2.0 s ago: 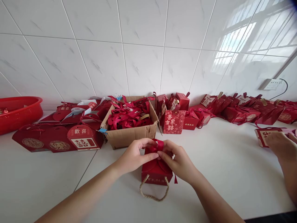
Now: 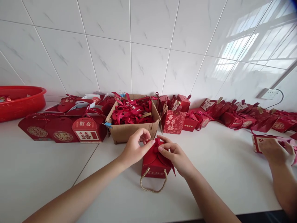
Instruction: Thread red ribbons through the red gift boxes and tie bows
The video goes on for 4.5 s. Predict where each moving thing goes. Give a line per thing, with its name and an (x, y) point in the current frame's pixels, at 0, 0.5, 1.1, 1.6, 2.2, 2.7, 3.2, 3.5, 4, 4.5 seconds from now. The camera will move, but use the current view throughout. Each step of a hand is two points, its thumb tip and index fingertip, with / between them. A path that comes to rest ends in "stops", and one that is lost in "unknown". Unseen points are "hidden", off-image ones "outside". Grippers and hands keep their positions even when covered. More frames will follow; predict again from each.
red satin ribbon: (157, 144) (158, 147) (162, 155) (162, 156) (162, 154) (160, 158) (161, 159) (162, 160) (162, 160) (164, 160)
left hand: (156, 142)/(153, 141) (156, 147)/(155, 148) (159, 148)/(156, 151) (159, 151)/(160, 149) (160, 149)/(161, 143) (156, 147)/(158, 144) (154, 148)/(155, 148) (156, 150)/(153, 151) (161, 148)/(152, 152) (158, 147)/(149, 150)
right hand: (158, 146)/(155, 153) (160, 148)/(154, 152) (168, 152)/(163, 155) (182, 156)/(176, 158) (162, 144)/(160, 141) (166, 150)/(156, 156) (166, 150)/(156, 158) (166, 150)/(157, 158) (167, 148)/(156, 157) (168, 147)/(157, 156)

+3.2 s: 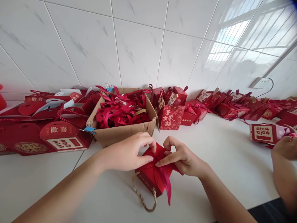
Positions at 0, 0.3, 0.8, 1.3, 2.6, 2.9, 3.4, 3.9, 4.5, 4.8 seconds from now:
red gift box with gold rope handle: (155, 171) (155, 170) (156, 170) (156, 169) (157, 174) (156, 175) (159, 177) (158, 177) (157, 179) (157, 180)
red satin ribbon: (162, 168) (163, 170) (163, 170) (166, 169) (163, 160) (164, 162) (165, 167) (162, 165) (160, 171) (160, 172)
left hand: (152, 156)/(154, 155) (155, 158)/(151, 158) (161, 155)/(151, 160) (158, 154)/(147, 158) (159, 151)/(149, 162) (159, 151)/(151, 161) (160, 161)/(144, 167) (156, 152)/(153, 166) (159, 152)/(151, 162) (158, 152)/(149, 163)
right hand: (167, 156)/(156, 168) (167, 156)/(157, 168) (168, 153)/(156, 166) (169, 153)/(157, 166) (166, 146)/(166, 143) (162, 147)/(170, 155) (164, 145)/(174, 153) (168, 146)/(167, 147) (157, 166)/(159, 169) (161, 170)/(162, 172)

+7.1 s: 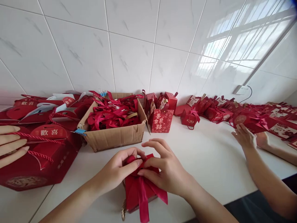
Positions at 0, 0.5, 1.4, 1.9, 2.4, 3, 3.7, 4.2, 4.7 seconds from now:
left hand: (142, 158)/(138, 166) (142, 156)/(135, 164) (142, 159)/(134, 165) (146, 169)/(140, 165) (147, 170)/(137, 167) (147, 170)/(137, 169) (147, 167)/(135, 168) (147, 169)/(135, 168) (147, 161)/(137, 166)
right hand: (139, 173)/(142, 171) (141, 170)/(145, 174) (145, 163)/(149, 163) (153, 162)/(159, 166) (151, 150)/(159, 158) (154, 159)/(152, 154) (152, 156)/(150, 159) (156, 156)/(154, 161) (156, 161)/(152, 159)

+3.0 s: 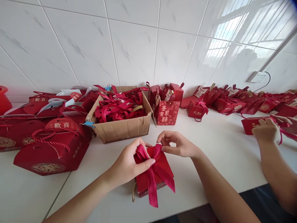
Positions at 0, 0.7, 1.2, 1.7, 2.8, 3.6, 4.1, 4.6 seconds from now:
red gift box with gold rope handle: (153, 173) (151, 175) (151, 177) (152, 174) hidden (216, 125) stops
red satin ribbon: (151, 162) (150, 161) (151, 162) (150, 159) hidden (220, 116) stops
red gift box with red rope handle: (52, 152) (52, 152) (52, 152) (52, 152) (52, 152) (52, 152) (58, 154) (54, 158)
left hand: (154, 159)/(145, 158) (154, 157)/(142, 158) (154, 159)/(142, 158) (154, 151)/(144, 156) (138, 151)/(137, 148) (79, 166)/(77, 167) (50, 149)/(39, 146) (35, 156)/outside
right hand: (160, 149)/(158, 145) (158, 147)/(157, 149) (163, 147)/(161, 151) (162, 151)/(159, 150) unknown

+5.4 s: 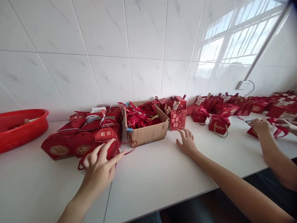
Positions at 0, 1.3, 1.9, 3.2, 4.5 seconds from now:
red gift box with red rope handle: (106, 153) (166, 152) (167, 148) (179, 138) (179, 138)
red satin ribbon: hidden hidden (131, 118) (185, 111) (186, 124)
left hand: (112, 158)/(122, 152) (162, 159)/(160, 148) (165, 162)/(163, 142) (184, 114)/(184, 118) (180, 121)/(185, 125)
right hand: (178, 139)/(177, 130) (182, 132)/(180, 127) (131, 114)/(132, 114) (186, 96)/(185, 100) (182, 112)/(182, 123)

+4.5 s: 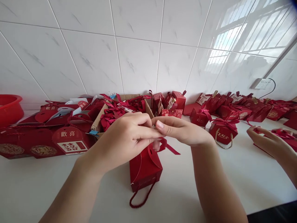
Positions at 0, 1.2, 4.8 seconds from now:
red gift box with red rope handle: (145, 168) (147, 168) (155, 156)
red satin ribbon: (163, 143) (163, 152) (171, 137)
left hand: (157, 136)/(165, 142) (149, 152)/(147, 157) unknown
right hand: (155, 124)/(157, 140) (159, 144)/(166, 147) (195, 131)/(192, 128)

